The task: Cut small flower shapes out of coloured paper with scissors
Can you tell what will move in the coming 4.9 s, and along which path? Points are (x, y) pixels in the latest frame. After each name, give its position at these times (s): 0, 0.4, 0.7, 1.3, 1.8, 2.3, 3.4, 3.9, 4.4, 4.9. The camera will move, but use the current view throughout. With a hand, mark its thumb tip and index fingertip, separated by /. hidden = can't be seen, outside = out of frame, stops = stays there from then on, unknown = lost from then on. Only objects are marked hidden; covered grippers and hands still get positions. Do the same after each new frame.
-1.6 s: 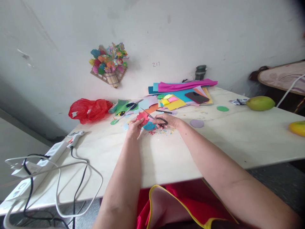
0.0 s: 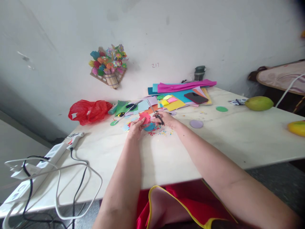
black-handled scissors: (156, 113) (155, 112) (157, 110) (160, 110) (157, 111) (155, 112) (153, 119) stops
red paper flower: (145, 118) (146, 117) (148, 117) (150, 120) (151, 119) (144, 116) (141, 117) stops
left hand: (145, 119)/(144, 119) (147, 119)/(146, 120) (149, 120)/(145, 125) (146, 118)/(149, 118) (151, 121)/(149, 115) (146, 117)/(143, 118) (142, 116)/(140, 117) (143, 117)/(140, 117) (142, 117)/(139, 119) (142, 117)/(141, 116)
right hand: (150, 121)/(153, 117) (149, 119)/(153, 115) (152, 117)/(155, 112) (152, 115)/(158, 112) (152, 118)/(154, 113) (148, 118)/(153, 116) (147, 121)/(151, 126) (147, 122)/(152, 126) (147, 123)/(153, 126) (148, 125)/(151, 126)

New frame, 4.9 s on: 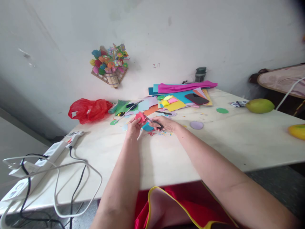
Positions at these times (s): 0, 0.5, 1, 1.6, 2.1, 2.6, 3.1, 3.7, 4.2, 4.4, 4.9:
right hand: (148, 125)/(151, 126) (148, 125)/(151, 126) (147, 124)/(153, 126) (149, 124)/(152, 125) (148, 121)/(153, 124) (147, 121)/(153, 124) (147, 120)/(153, 123) (146, 119)/(153, 123) (147, 120)/(151, 122) stops

